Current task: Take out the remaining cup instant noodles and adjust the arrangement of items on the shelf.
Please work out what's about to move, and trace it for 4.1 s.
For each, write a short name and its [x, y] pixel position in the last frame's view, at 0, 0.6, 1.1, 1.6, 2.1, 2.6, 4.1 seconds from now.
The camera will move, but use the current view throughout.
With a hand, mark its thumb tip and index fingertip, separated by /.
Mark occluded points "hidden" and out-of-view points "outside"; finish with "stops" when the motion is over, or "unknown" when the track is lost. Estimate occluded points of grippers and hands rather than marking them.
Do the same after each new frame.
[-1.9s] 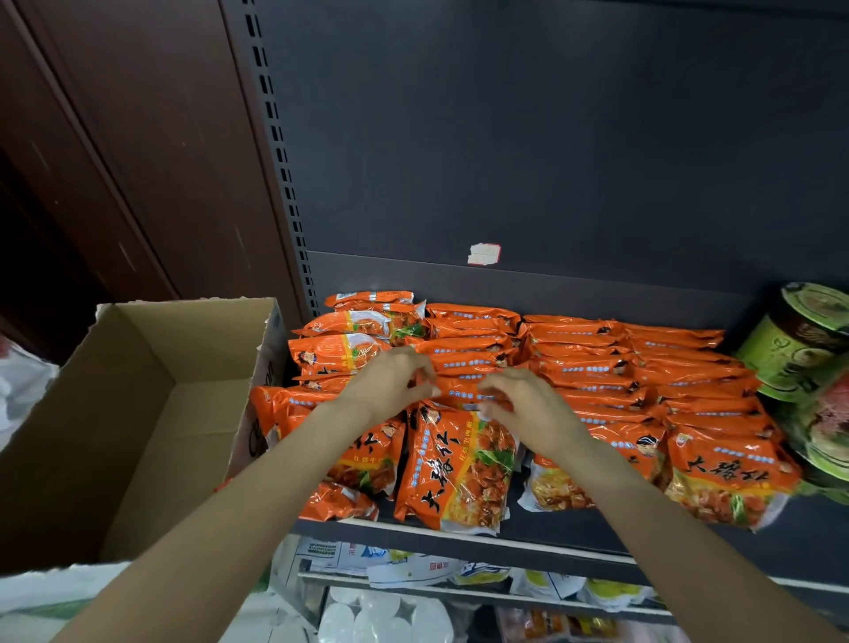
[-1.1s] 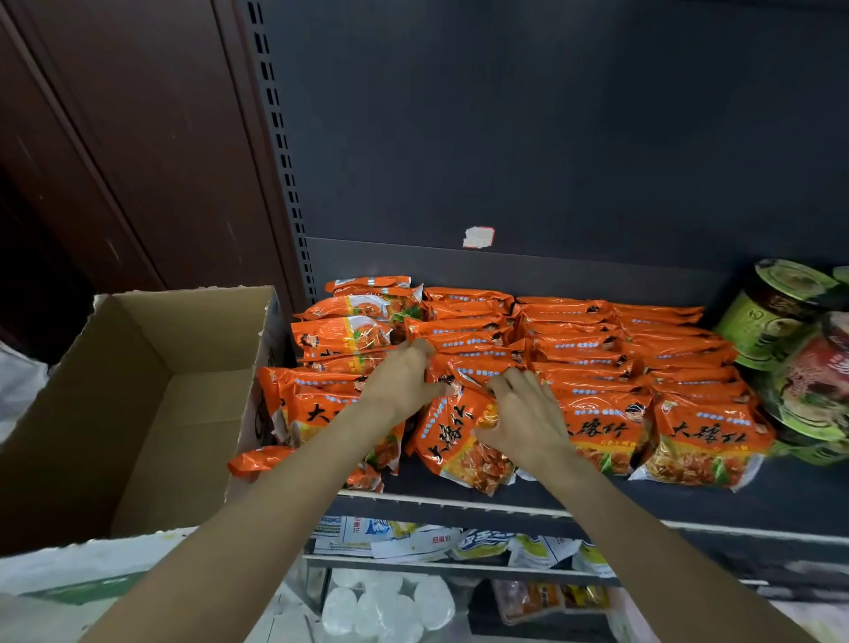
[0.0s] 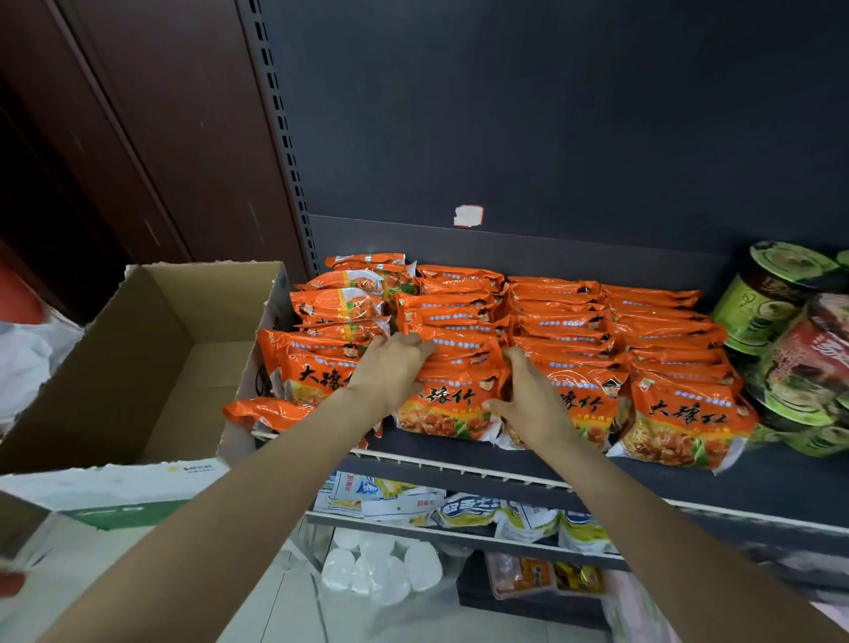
left hand: [423, 379]/[438, 338] [407, 385]/[423, 334] [419, 377]/[426, 335] [443, 376]/[425, 322] [423, 297]/[419, 294] [419, 290]/[413, 274] [427, 370]/[440, 305]
right hand: [481, 402]/[497, 350] [468, 388]/[473, 334] [467, 404]/[467, 338] [465, 399]/[470, 339] [461, 334]/[492, 283] [457, 330]/[478, 280] [470, 382]/[472, 306]

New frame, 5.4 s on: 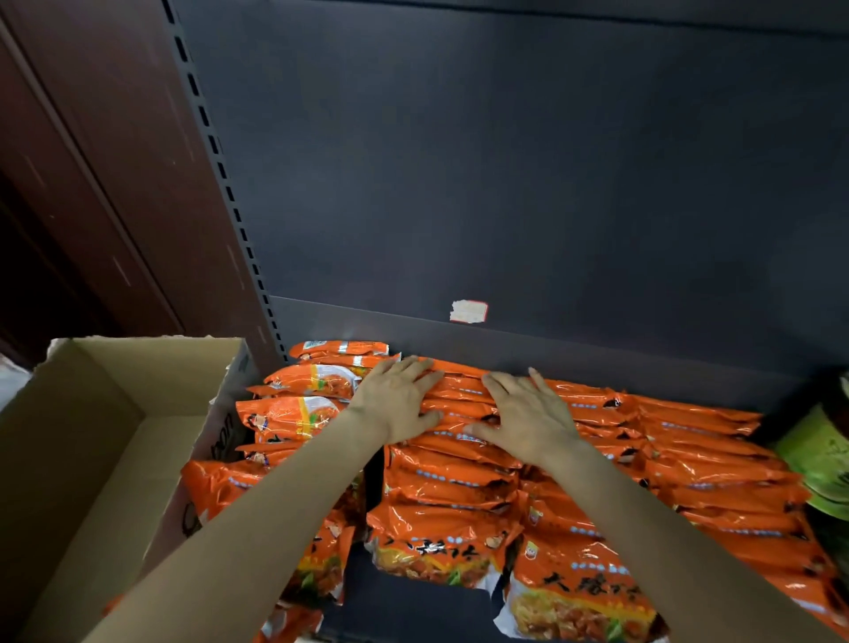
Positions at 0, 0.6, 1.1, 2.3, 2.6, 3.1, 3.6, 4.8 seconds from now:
orange instant noodle packet: [340, 350] [340, 350] [335, 348] [315, 342] [314, 345] [292, 342] [293, 342] [279, 345]
left hand: [447, 405]/[446, 359] [302, 361]/[313, 343] [298, 355]/[312, 336] [296, 363]/[303, 343] [296, 327]/[309, 324] [282, 349]/[281, 337] [285, 346]/[275, 321] [277, 352]/[277, 355]
right hand: [460, 421]/[482, 364] [371, 381]/[375, 341] [379, 360]/[382, 337] [375, 356]/[373, 338] [376, 356]/[377, 342] [346, 346]/[352, 343] [353, 353]/[361, 339] [354, 370]/[350, 374]

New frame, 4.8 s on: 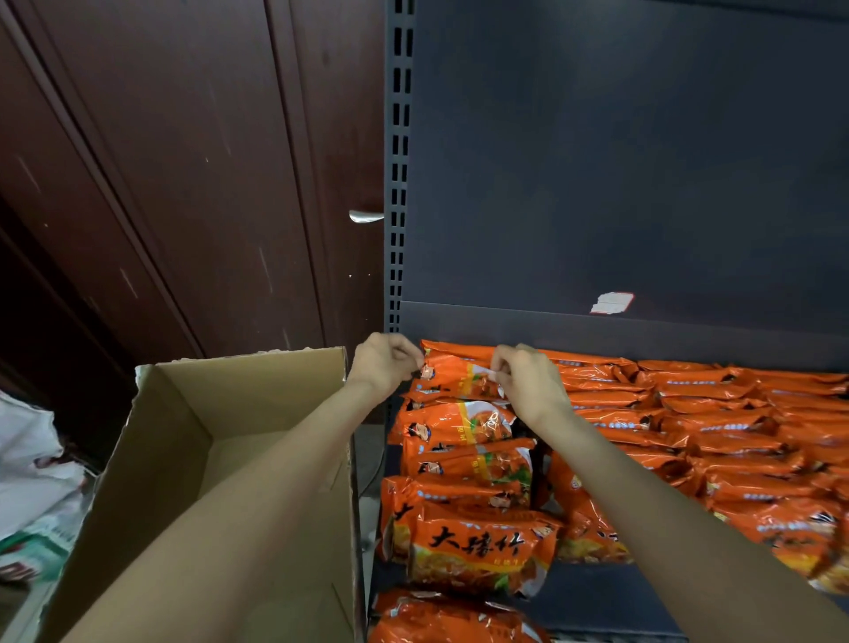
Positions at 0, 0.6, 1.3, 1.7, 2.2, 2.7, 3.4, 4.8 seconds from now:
orange instant noodle packet: [468, 461] [468, 461] [468, 461] [468, 461] [468, 461] [468, 461] [468, 461] [467, 433]
left hand: [414, 359]/[420, 362] [422, 381]/[423, 382] [424, 374]/[431, 361] [413, 416]/[416, 389] [410, 423]/[422, 383] [425, 390]/[434, 367] [404, 400]/[403, 386] [437, 437]/[430, 411]
right hand: [497, 370]/[496, 375] [483, 378]/[468, 351] [473, 373]/[470, 361] [484, 371]/[483, 366] [462, 368]/[461, 360] [499, 391]/[488, 372] [493, 404]/[485, 406] [520, 432]/[518, 413]

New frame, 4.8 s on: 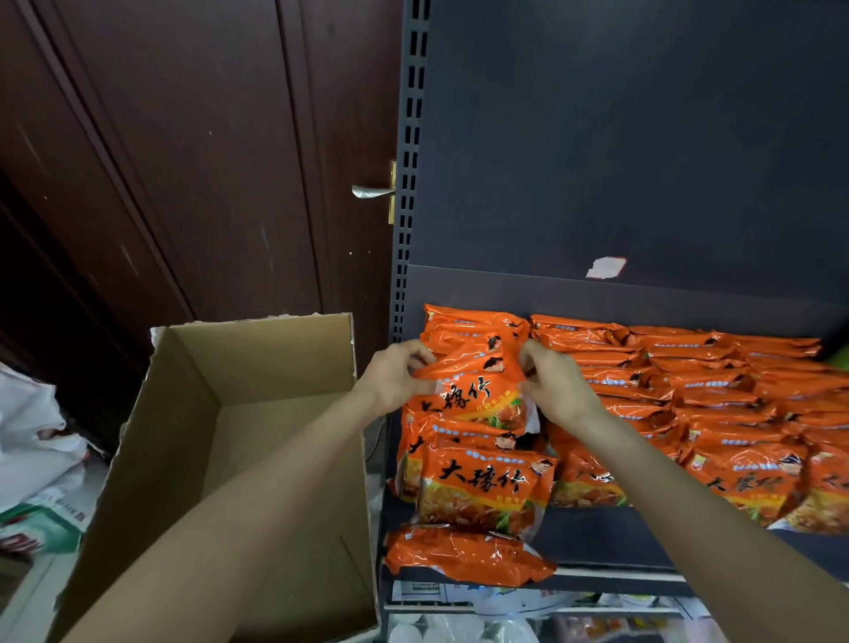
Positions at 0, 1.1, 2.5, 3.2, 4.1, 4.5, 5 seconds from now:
orange instant noodle packet: [468, 554] [468, 554] [479, 496] [476, 482] [491, 483] stops
left hand: [443, 389]/[436, 366] [447, 432]/[439, 438] [466, 489]/[435, 400] [474, 408]/[457, 388] [456, 353]/[443, 327] [463, 332]/[428, 298] [472, 331]/[438, 302]
right hand: [520, 386]/[518, 367] [506, 459]/[495, 426] [517, 533]/[523, 446] [491, 492]/[510, 394] [490, 420]/[504, 337] [486, 362]/[506, 312] [487, 359]/[507, 315]

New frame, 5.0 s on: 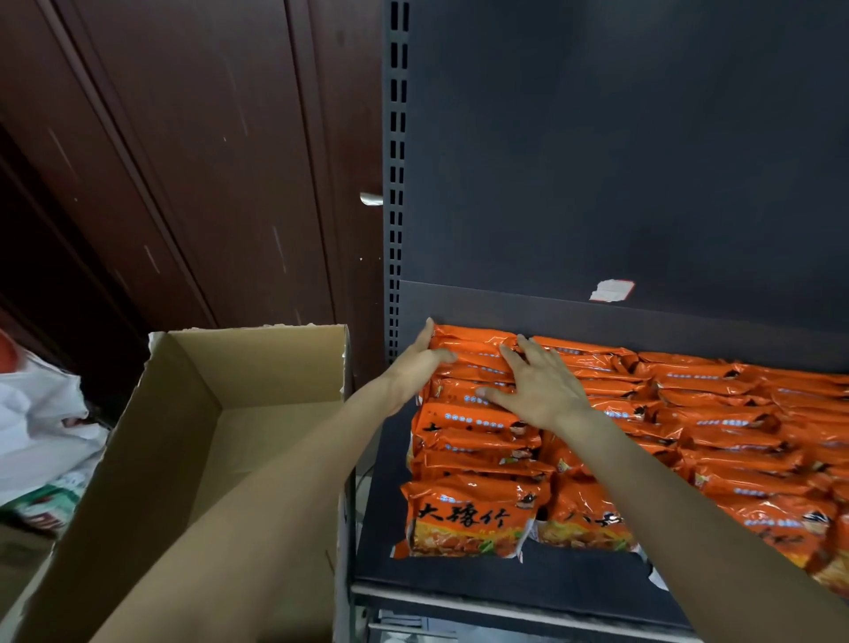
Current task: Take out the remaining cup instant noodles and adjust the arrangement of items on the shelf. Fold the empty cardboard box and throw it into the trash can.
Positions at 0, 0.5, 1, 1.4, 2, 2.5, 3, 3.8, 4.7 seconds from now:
orange instant noodle packet: [471, 517] [471, 517] [471, 517] [471, 517] [482, 517] [486, 540] [482, 531] [471, 541] [470, 534]
left hand: [462, 353]/[431, 319] [494, 542]/[515, 411] [474, 513]/[513, 431] [494, 525]/[527, 425] [515, 499]/[525, 463] [518, 509]/[535, 442] [475, 513]/[492, 424] [444, 505]/[450, 403] [212, 580]/[236, 541]
right hand: [476, 384]/[503, 336] [539, 456]/[538, 386] [573, 516]/[573, 418] [562, 512]/[584, 419] [584, 516]/[578, 440] [550, 518]/[560, 430] [530, 507]/[540, 429] [461, 520]/[490, 414] [279, 633]/[291, 579]

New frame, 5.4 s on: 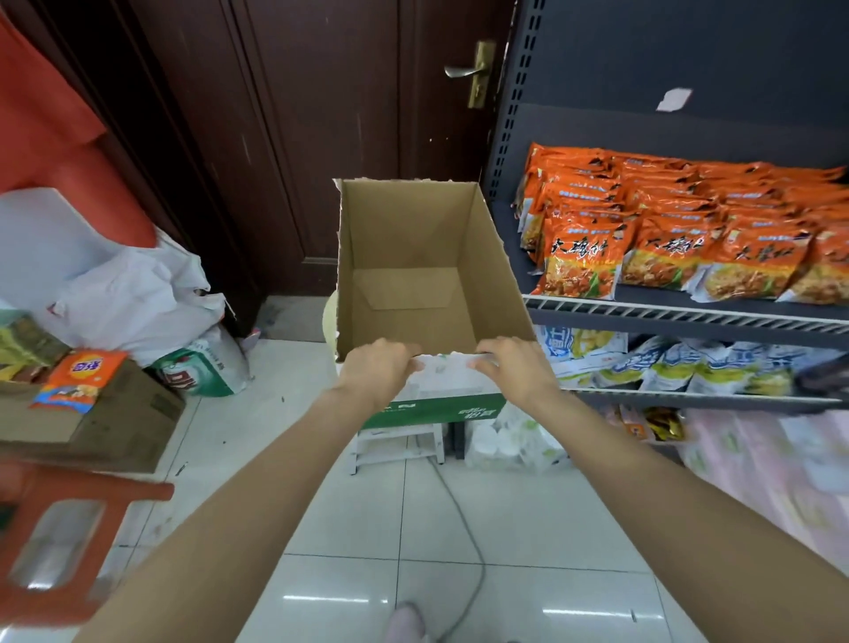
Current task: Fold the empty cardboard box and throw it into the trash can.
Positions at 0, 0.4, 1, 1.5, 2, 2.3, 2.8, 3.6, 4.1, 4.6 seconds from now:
green and white cardboard box: [422, 305] [450, 374] [627, 620] outside outside outside outside hidden hidden hidden
left hand: [417, 355]/[406, 364] [455, 411]/[445, 416] [723, 639]/[683, 603] outside outside outside outside unknown
right hand: [470, 355]/[476, 353] [520, 409]/[525, 409] [787, 633]/[768, 596] outside outside outside unknown

